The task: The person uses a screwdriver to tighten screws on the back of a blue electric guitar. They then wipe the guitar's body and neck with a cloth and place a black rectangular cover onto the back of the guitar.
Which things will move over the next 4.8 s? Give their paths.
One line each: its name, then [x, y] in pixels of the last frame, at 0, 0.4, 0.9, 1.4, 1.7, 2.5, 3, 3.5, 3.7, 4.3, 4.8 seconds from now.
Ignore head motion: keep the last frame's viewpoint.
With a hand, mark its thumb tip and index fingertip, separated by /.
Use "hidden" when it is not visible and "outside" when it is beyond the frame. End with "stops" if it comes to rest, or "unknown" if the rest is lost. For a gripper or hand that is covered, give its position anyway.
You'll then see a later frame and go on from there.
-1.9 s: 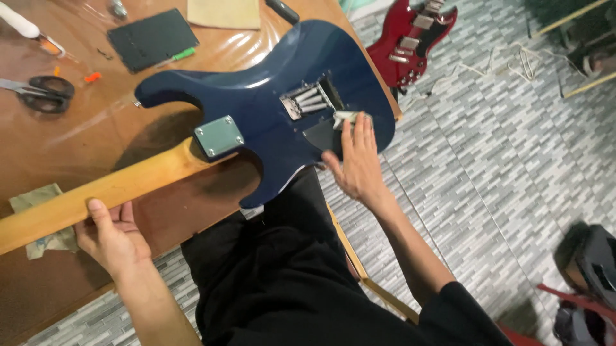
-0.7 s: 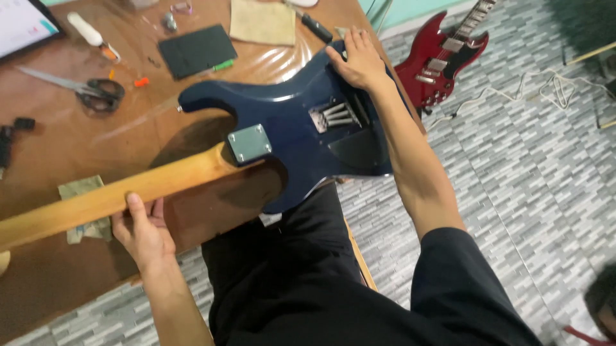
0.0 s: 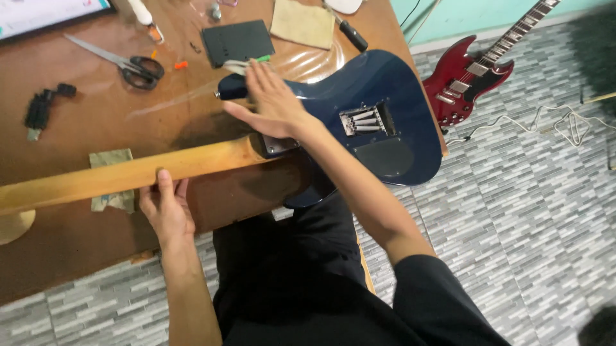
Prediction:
blue electric guitar: [304, 144] [299, 136] [303, 149] [296, 140] [292, 137] [282, 140] [291, 137] [273, 146] [265, 156] [253, 165] [258, 160]
small grey wiping cloth: [239, 67] [304, 75] [263, 79] [255, 99] [235, 103] [231, 113] [246, 138] [157, 173] [81, 208] [72, 200] [54, 205]
left hand: [160, 169]/[146, 165] [162, 171]/[151, 170] [167, 173]/[155, 169] [168, 170]/[157, 166] [169, 172]/[156, 168] [163, 174]/[162, 168] [170, 171]/[163, 166] [141, 183]/[149, 176] [95, 217]/[126, 170] [99, 217]/[121, 168] [135, 203]/[141, 167]
right hand: [228, 112]/[248, 69] [280, 110]/[302, 77] [252, 117]/[270, 76] [283, 109]/[263, 102] [246, 103]/[248, 107] [261, 99]/[253, 99] [243, 132]/[235, 127] [177, 179]/[163, 169] [70, 202]/[45, 184] [78, 201]/[36, 181] [45, 203]/[12, 177]

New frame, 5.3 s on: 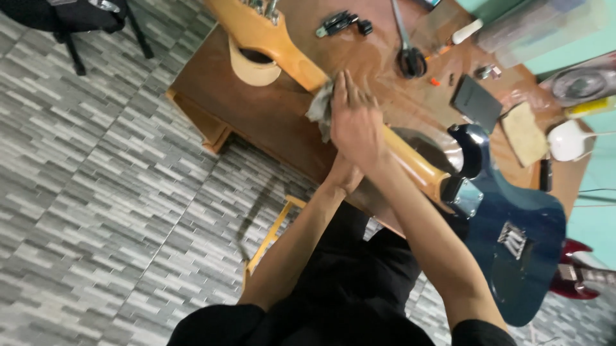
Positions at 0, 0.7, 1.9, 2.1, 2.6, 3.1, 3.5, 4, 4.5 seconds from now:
small grey wiping cloth: [321, 106] [361, 120] [362, 120] [361, 120] [361, 122] [293, 83] [332, 108] outside outside
roll of masking tape: [255, 62] [255, 62] [288, 70] [266, 61] [256, 58] [256, 57] [257, 58] hidden hidden
left hand: [383, 159]/[384, 138] [300, 122]/[272, 110] [311, 92]/[258, 49] [295, 73]/[240, 41] [287, 63]/[228, 36] [285, 66]/[230, 28] [286, 65]/[228, 27] [267, 61]/[232, 30] [265, 63]/[221, 27]
right hand: [338, 103]/[336, 68] [355, 139]/[367, 94] [360, 139]/[367, 95] [352, 136]/[367, 95] [349, 138]/[367, 96] [305, 84]/[312, 52] [336, 106]/[347, 83] [219, 28]/[196, 8] outside

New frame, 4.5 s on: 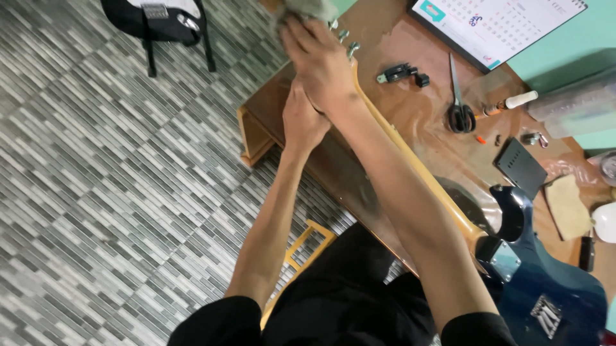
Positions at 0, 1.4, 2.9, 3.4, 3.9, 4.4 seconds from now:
small grey wiping cloth: [306, 12] [262, 4] [348, 77] [380, 114] [382, 128] [388, 134]
left hand: [337, 100]/[306, 65] [341, 110]/[308, 64] [352, 111]/[308, 68] stops
right hand: [293, 38]/[284, 29] [276, 3]/[267, 5] [351, 81]/[358, 77] [377, 132]/[377, 109] [371, 150]/[366, 131] [379, 143]/[389, 121]

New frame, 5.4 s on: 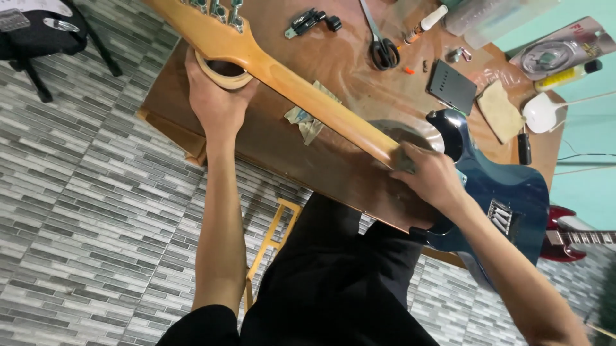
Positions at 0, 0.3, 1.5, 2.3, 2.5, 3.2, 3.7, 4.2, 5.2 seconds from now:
small grey wiping cloth: [404, 161] [266, 69] [405, 189] [285, 96] [276, 87] [243, 58] [267, 72] [315, 102] [475, 193]
roll of masking tape: [225, 69] [224, 71] [226, 72] [221, 70] [225, 72] [223, 72] [224, 73] [225, 74] [246, 82]
left hand: [260, 77]/[193, 45] [257, 76]/[188, 43] [261, 76]/[194, 45] [257, 78]/[188, 44] [259, 78]/[188, 45] [258, 85]/[189, 50] [248, 71]/[190, 45] [256, 89]/[196, 49] [252, 104]/[222, 76]
right hand: [394, 173]/[402, 144] [259, 89]/[275, 69] [420, 181]/[416, 168] [287, 110]/[289, 66] [272, 111]/[280, 86] [251, 82]/[250, 67] [175, 18]/outside [299, 128]/[318, 90] [488, 175]/[510, 166]

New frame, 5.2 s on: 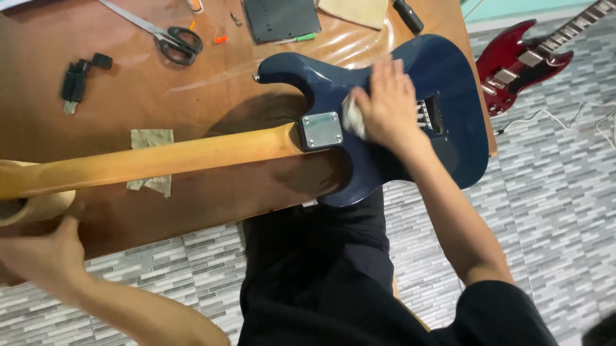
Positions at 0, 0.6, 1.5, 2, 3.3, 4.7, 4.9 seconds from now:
small grey wiping cloth: [353, 115] [309, 98] [390, 90] [342, 143] [380, 161] [316, 200] [403, 165]
left hand: [71, 209]/[1, 221] [349, 187]/[340, 183] [355, 196]/[348, 187] [340, 195]/[334, 185] [333, 204]/[330, 185] [296, 193]/[298, 180] [292, 190]/[295, 177]
right hand: [347, 91]/[368, 60] [317, 82]/[354, 49] [380, 70]/[404, 46] [333, 148]/[361, 95] [382, 179]/[387, 162] [320, 205]/[315, 193] [408, 187]/[401, 170]

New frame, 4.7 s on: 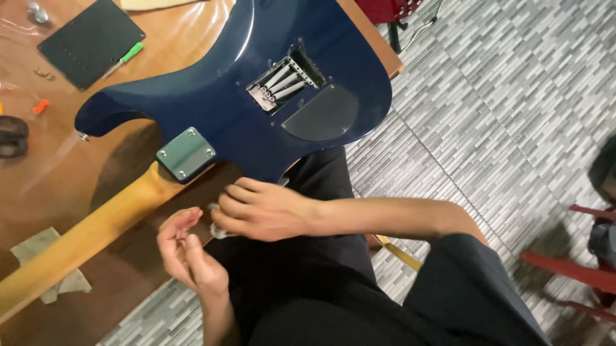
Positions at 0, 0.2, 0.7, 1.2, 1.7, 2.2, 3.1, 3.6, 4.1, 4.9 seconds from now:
small grey wiping cloth: [218, 225] [286, 147] [347, 62] [239, 3] [136, 90] [94, 112] [0, 197] outside outside outside
black rectangular cover: [91, 42] [91, 42] [91, 42] [91, 42] [91, 42] [91, 42] [91, 42] [91, 42] [91, 42] [82, 51]
small green screwdriver: [126, 57] [126, 57] [126, 57] [126, 57] [126, 57] [126, 57] [126, 57] [126, 57] [114, 63] [172, 32]
left hand: [190, 233]/[189, 216] [187, 230]/[187, 213] [174, 232]/[175, 216] [152, 246]/[148, 237] [144, 244]/[135, 237] [96, 236]/[83, 231] [38, 197]/[16, 197] outside outside outside
right hand: [231, 224]/[222, 214] [307, 163]/[293, 149] [349, 90]/[351, 60] [261, 35]/[221, 17] [194, 114]/[135, 92] [119, 123]/[100, 114] outside outside [130, 61]/[126, 57] [121, 55]/[74, 10]

